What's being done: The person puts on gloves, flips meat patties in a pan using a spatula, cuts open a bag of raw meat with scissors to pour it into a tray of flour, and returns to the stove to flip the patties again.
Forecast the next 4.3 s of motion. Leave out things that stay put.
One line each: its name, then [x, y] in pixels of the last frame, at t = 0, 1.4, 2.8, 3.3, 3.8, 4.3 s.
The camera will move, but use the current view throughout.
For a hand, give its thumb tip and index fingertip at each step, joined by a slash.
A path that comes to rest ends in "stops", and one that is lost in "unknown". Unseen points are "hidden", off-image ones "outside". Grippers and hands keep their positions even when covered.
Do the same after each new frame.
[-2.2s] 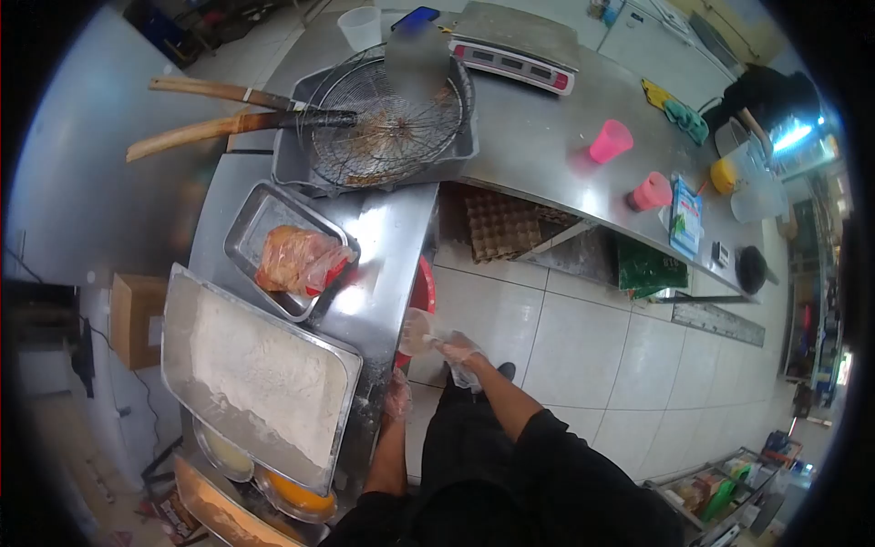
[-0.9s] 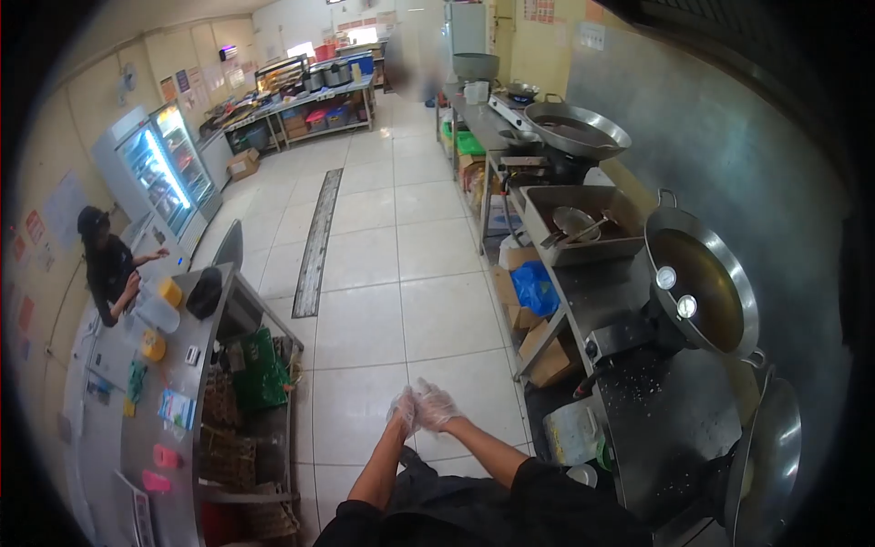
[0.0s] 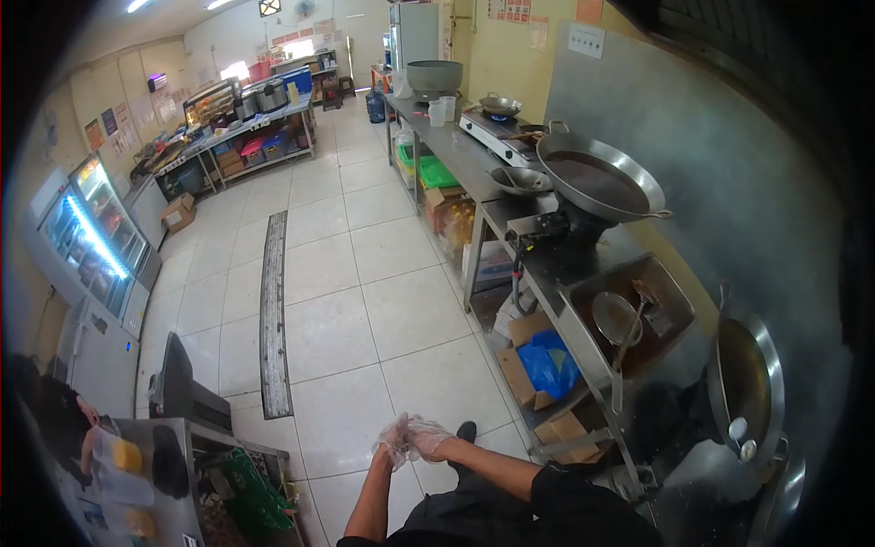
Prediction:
wooden-handled spatula: hidden [508, 120] [525, 106] [526, 110] [530, 104] [537, 102]
clear plastic glove: [425, 438] [381, 188] [382, 190] [382, 194] stops
left hand: [406, 415]/[419, 421] [378, 181]/[385, 186] [379, 181]/[384, 186] [385, 184]/[387, 191] [380, 188]/[379, 196] [382, 193]/[377, 200]
right hand: [411, 442]/[403, 433] [380, 194]/[380, 197] [524, 96]/[528, 98] [525, 99]/[529, 103] [531, 89]/[534, 95] [540, 84]/[543, 90]

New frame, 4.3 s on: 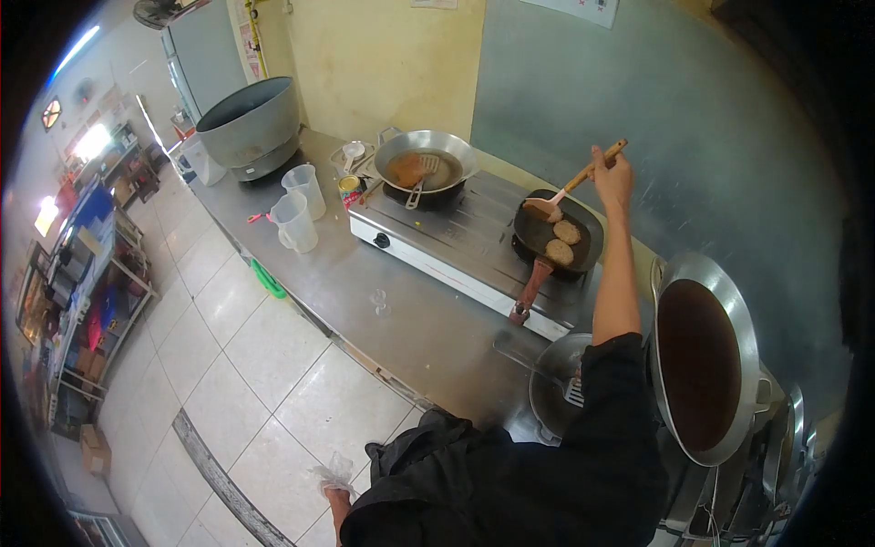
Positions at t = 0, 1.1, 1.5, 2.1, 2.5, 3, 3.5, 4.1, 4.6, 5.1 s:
wooden-handled spatula: [571, 183] [577, 205] [574, 207] [584, 221] [555, 265] [551, 275] [551, 275] hidden hidden hidden
clear plastic glove: [335, 472] [330, 474] [330, 472] [332, 476] [336, 472] [336, 486] [340, 486] [356, 541] outside outside
left hand: [331, 471]/[325, 470] [341, 476]/[316, 467] [336, 472]/[315, 466] [317, 468]/[322, 464] [317, 467]/[327, 458] [319, 480]/[326, 470] [321, 482]/[329, 472] [345, 543]/[351, 532] outside outside
right hand: [595, 148]/[601, 163] [589, 185]/[595, 193] [589, 191]/[594, 201] [587, 252]/[584, 237] [559, 298]/[548, 279] [525, 329]/[528, 319] [521, 331]/[530, 320] [376, 495]/[381, 492] outside outside

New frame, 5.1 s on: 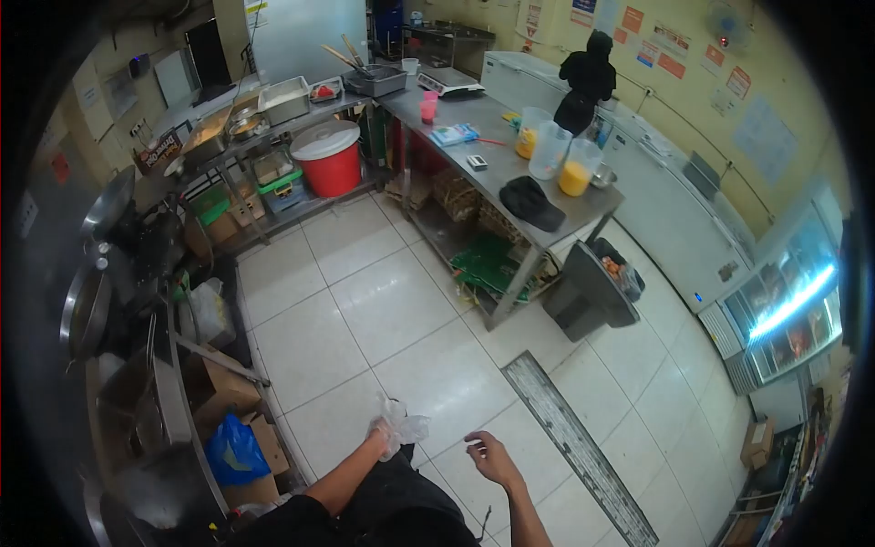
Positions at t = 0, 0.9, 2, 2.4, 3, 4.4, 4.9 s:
clear plastic glove: [402, 424] [396, 201] [324, 106] [323, 90] [326, 80] [333, 79] [318, 87]
left hand: [392, 408]/[405, 409] [391, 199]/[397, 203] [319, 112]/[326, 114] [325, 92]/[322, 95] [318, 83]/[317, 85] [329, 90]/[329, 88] [315, 98]/[317, 96]
right hand: [472, 448]/[470, 439] [403, 205]/[400, 193] [334, 100]/[333, 100] [332, 89]/[331, 86] [337, 78]/[339, 74] [333, 82]/[330, 82] [322, 84]/[319, 90]

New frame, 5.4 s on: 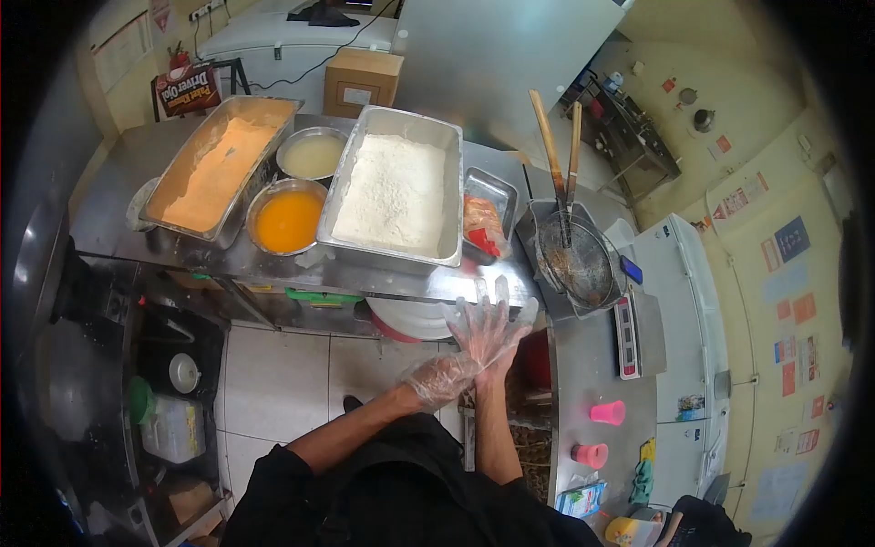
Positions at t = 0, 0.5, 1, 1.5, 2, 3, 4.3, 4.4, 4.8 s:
red and clear bag of raw meat: [483, 226] [483, 226] [483, 226] [500, 210] [508, 187] [505, 175] stops
yellow-handled scissors: hidden hidden hidden [648, 276] [648, 276] hidden [611, 266] stops
clear plastic glove: [488, 328] [484, 322] [521, 287] [529, 278] [626, 226] [623, 285] [626, 277] [624, 278] [619, 276]
left hand: [462, 379]/[474, 370] [474, 370]/[487, 363] [486, 317]/[497, 311] [511, 237]/[510, 237] [524, 171]/[527, 169] [512, 151]/[511, 145] [525, 151]/[522, 145] [530, 149]/[524, 141] [527, 154]/[522, 154]
right hand: [533, 326]/[500, 293] [519, 302]/[487, 281] [536, 266]/[525, 258] [524, 257]/[519, 253] [619, 210]/[615, 203] [623, 278]/[623, 282] [616, 267]/[625, 272] [614, 268]/[623, 271] [610, 265]/[615, 273]

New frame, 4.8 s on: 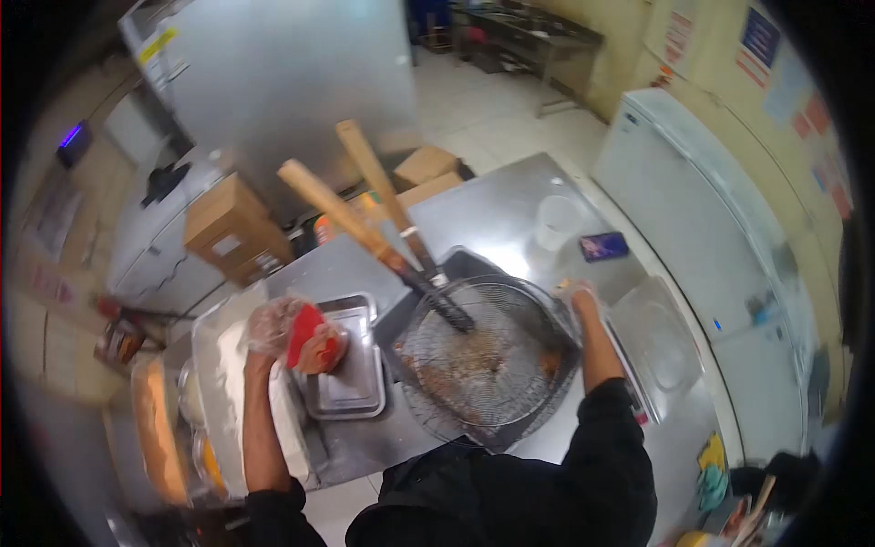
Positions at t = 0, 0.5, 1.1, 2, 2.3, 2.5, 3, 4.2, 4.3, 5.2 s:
red and clear bag of raw meat: [314, 341] [304, 358] [317, 365] [307, 396] [305, 398] [304, 399] [302, 394] [315, 392] [320, 395] [327, 385]
yellow-handled scissors: [565, 286] [576, 281] [401, 306] [341, 372] [339, 372] [334, 367] [342, 366] [345, 368] [346, 367] [347, 361]
clear plastic glove: [580, 295] [589, 290] [432, 300] [353, 345] [353, 343] [352, 347] [360, 342] [366, 351] [367, 350] [371, 341]
left hand: [299, 307]/[300, 302] [285, 329]/[280, 325] [307, 343]/[308, 334] [301, 373]/[305, 368] [300, 372]/[302, 368] [298, 376]/[302, 370] [294, 375]/[299, 361] [308, 359]/[303, 347] [315, 353]/[308, 340] [319, 358]/[316, 350]
right hand: [558, 291]/[573, 291] [572, 289]/[571, 288] [405, 326]/[397, 298] [348, 381]/[333, 356] [347, 378]/[335, 357] [349, 382]/[343, 360] [353, 381]/[344, 353] [361, 382]/[353, 359] [361, 381]/[354, 359] [365, 376]/[361, 351]

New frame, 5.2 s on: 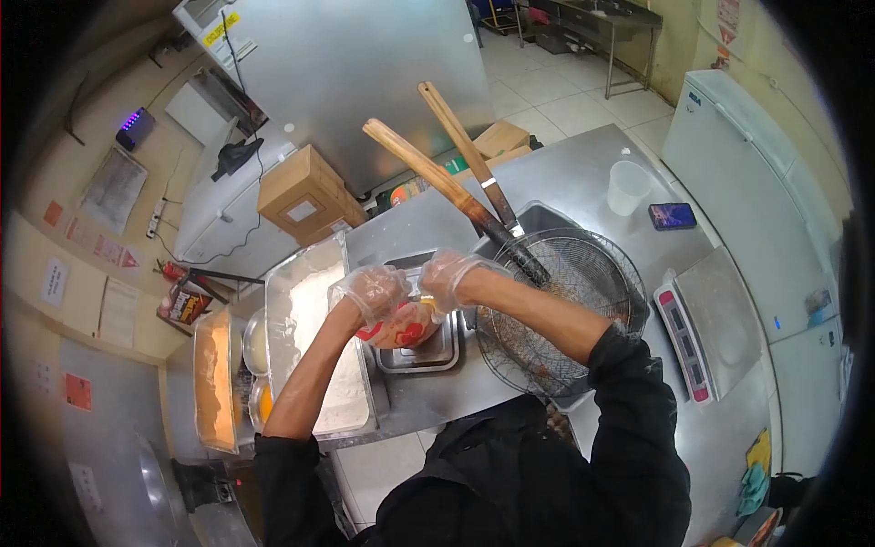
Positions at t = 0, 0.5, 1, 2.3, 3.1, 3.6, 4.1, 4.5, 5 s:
red and clear bag of raw meat: [402, 324] [400, 323] [400, 326] [401, 338] [402, 321] [414, 316] [406, 328] [394, 351] [402, 353]
clear plastic glove: [451, 278] [455, 278] [436, 277] [451, 311] [429, 325] [424, 313] [412, 308] [408, 319] [415, 332]
left hand: [397, 294]/[395, 286] [397, 294]/[395, 291] [393, 305]/[393, 304] [390, 322]/[399, 310] [387, 316]/[397, 308] [398, 288]/[409, 277] [395, 298]/[405, 284] [386, 254]/[392, 242] [417, 303]/[424, 292]
right hand: [442, 311]/[440, 288] [447, 316]/[449, 289] [434, 306]/[429, 292] [432, 338]/[436, 324] [403, 343]/[416, 335] [401, 331]/[401, 316] [394, 325]/[397, 317] [395, 332]/[400, 324] [398, 342]/[401, 338]

